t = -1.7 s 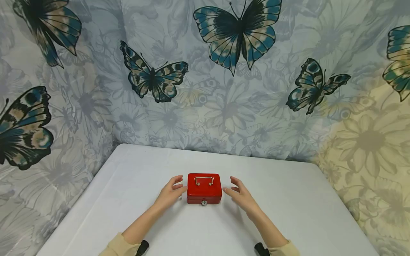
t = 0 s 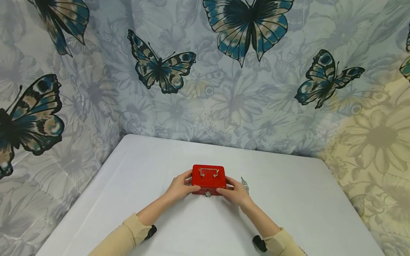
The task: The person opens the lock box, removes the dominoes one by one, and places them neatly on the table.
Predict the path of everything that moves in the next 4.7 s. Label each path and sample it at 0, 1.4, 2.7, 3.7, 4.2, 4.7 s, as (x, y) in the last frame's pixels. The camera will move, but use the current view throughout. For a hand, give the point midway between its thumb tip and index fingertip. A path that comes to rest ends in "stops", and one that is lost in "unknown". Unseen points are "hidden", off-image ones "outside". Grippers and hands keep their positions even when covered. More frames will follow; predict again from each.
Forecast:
left hand: (203, 178) (201, 172) (202, 166) stops
right hand: (225, 183) (225, 179) (227, 170) (227, 170) (227, 171) (235, 174)

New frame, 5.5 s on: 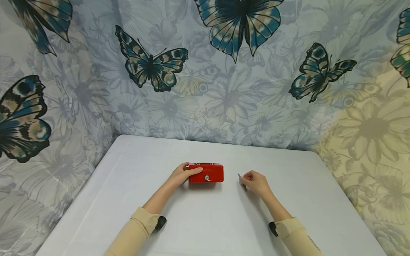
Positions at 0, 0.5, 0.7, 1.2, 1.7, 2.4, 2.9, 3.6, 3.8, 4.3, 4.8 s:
small silver keys on a ring: (242, 181) (242, 180) (241, 179) (240, 179) (240, 180) (238, 179) (234, 180) (221, 182) (219, 182) (215, 185) (213, 183)
right hand: (249, 180) (249, 181) (249, 181) (249, 182) (249, 182) (246, 181) (240, 180) (227, 182) (224, 183) (221, 185) (220, 183)

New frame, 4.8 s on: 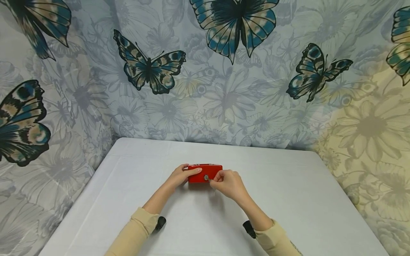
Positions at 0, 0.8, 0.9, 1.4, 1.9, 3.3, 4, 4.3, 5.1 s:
right hand: (219, 184) (212, 181) (212, 181) (212, 180) (212, 179) (213, 181) (212, 181) (213, 181) (216, 182)

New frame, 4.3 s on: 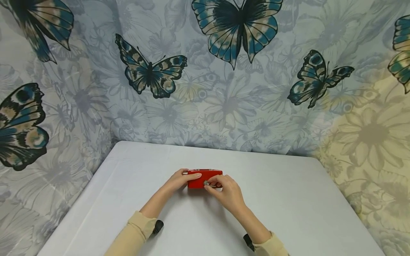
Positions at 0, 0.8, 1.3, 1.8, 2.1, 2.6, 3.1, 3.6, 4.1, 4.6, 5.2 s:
red metal lock box: (205, 178) (205, 179) (205, 179) (205, 181) (205, 183) (205, 187) (205, 190) stops
small silver keys on a ring: (209, 185) (207, 187) (207, 187) (207, 191) (206, 194) (206, 202) (206, 209) stops
left hand: (199, 173) (199, 173) (199, 173) (200, 176) (200, 177) (200, 184) (201, 190) (201, 192) stops
right hand: (213, 187) (216, 188) (230, 175) (225, 181) (225, 183) (225, 190) (225, 194) (225, 196) (222, 191) stops

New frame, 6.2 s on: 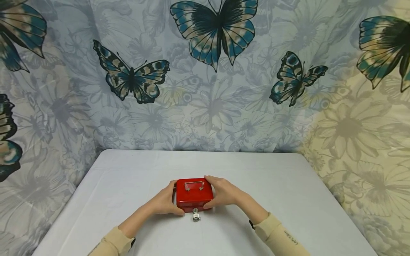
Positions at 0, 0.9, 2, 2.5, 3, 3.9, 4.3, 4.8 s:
right hand: (209, 192) (209, 178) (212, 165) (213, 165) (215, 166) (203, 183) (193, 191) (188, 196)

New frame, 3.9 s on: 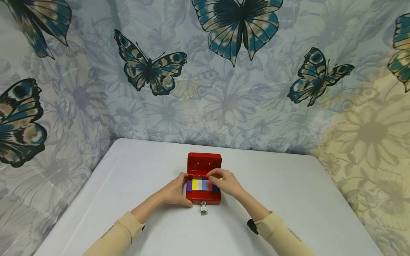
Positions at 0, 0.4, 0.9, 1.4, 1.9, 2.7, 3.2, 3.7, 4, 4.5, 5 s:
purple domino: (190, 186) (190, 186) (190, 186) (190, 188) (189, 191) (190, 191) (190, 191) (190, 191) (192, 189) (197, 187) (202, 184)
right hand: (214, 179) (204, 186) (199, 190) (198, 193) (197, 194) (195, 192) (195, 193) (195, 192) (196, 191) (201, 187) (208, 184)

